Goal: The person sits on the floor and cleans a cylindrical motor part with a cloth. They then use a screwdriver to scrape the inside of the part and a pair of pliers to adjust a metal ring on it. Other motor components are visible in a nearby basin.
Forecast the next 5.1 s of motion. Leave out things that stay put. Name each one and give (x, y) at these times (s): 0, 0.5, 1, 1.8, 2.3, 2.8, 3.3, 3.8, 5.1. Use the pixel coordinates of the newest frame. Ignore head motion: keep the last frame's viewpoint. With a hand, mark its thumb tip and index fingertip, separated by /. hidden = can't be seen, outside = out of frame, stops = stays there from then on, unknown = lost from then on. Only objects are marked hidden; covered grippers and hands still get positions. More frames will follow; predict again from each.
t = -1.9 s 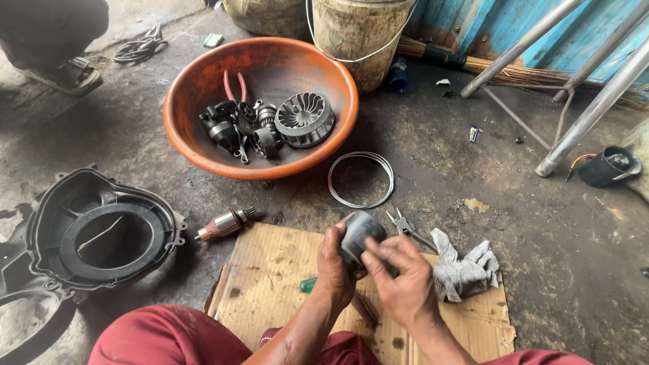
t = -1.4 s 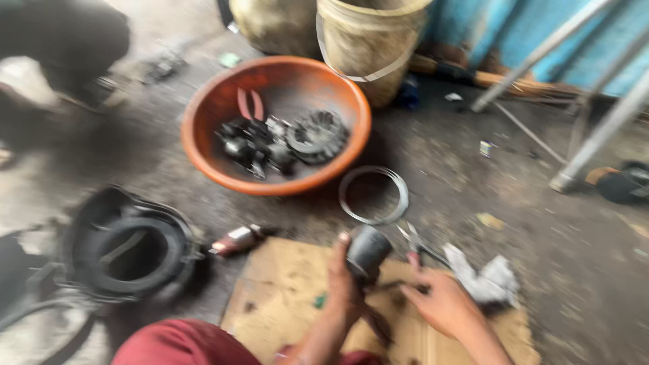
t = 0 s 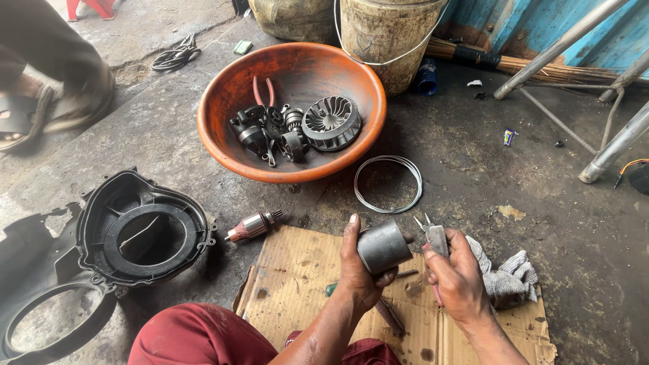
dark metal cylindrical motor housing: (383, 247) (385, 241) (358, 230) (378, 236) (374, 235) (378, 239) (363, 233) (353, 228) (369, 232)
green-handled screwdriver: (337, 289) (337, 289) (337, 289) (337, 289) (337, 289) (337, 289) (337, 289) (389, 275) (408, 289)
flat gray abrasive strip: (437, 242) (457, 241) (458, 250) (425, 247) (448, 256) (430, 262) (395, 303) stops
left hand: (351, 219)/(390, 231) (362, 217)/(379, 225) (315, 212)/(351, 216) (355, 211)/(378, 230) (355, 209)/(373, 226) (356, 213)/(371, 202) (326, 209)/(359, 203) (314, 212)/(340, 208) (340, 207)/(357, 211)
right hand: (433, 254)/(427, 241) (457, 246)/(447, 245) (445, 261)/(453, 257) (419, 246)/(423, 235) (437, 249)/(439, 246) (421, 262)/(420, 259) (457, 271)/(468, 260) (398, 281)/(397, 276) (410, 279)/(394, 269)

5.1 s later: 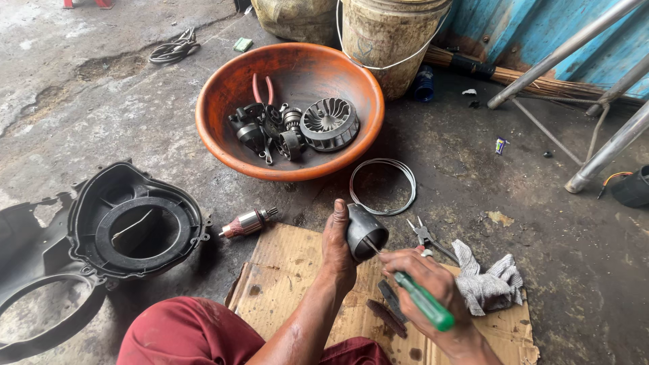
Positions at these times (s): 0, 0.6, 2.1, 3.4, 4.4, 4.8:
green-handled screwdriver: (407, 283) (402, 289) (411, 290) (428, 280) (438, 275) (427, 281)
right hand: (404, 278)/(389, 268) (388, 275)/(393, 270) (392, 275)/(390, 268) (401, 267)/(403, 273) (408, 263)/(412, 266) (400, 268)/(405, 269)

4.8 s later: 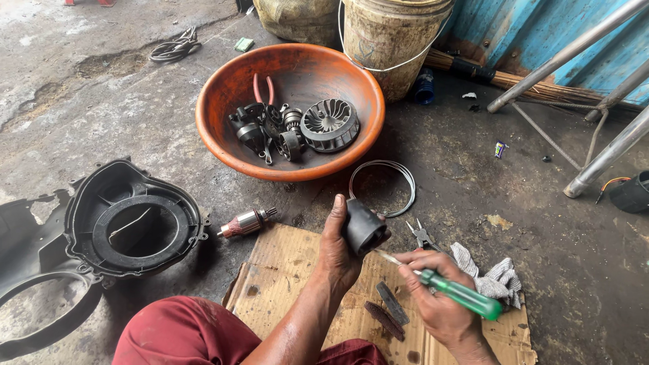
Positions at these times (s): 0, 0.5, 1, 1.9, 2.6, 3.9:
dark metal cylindrical motor housing: (363, 226) (361, 223) (369, 227) (366, 222) (379, 229) (379, 230)
green-handled screwdriver: (436, 281) (415, 289) (429, 282) (431, 287) (417, 281) (418, 290)
left hand: (336, 198)/(358, 203) (335, 201)/(360, 201) (339, 203)/(365, 206) (333, 205)/(360, 203) (363, 211)/(375, 212) (359, 214)/(371, 214)

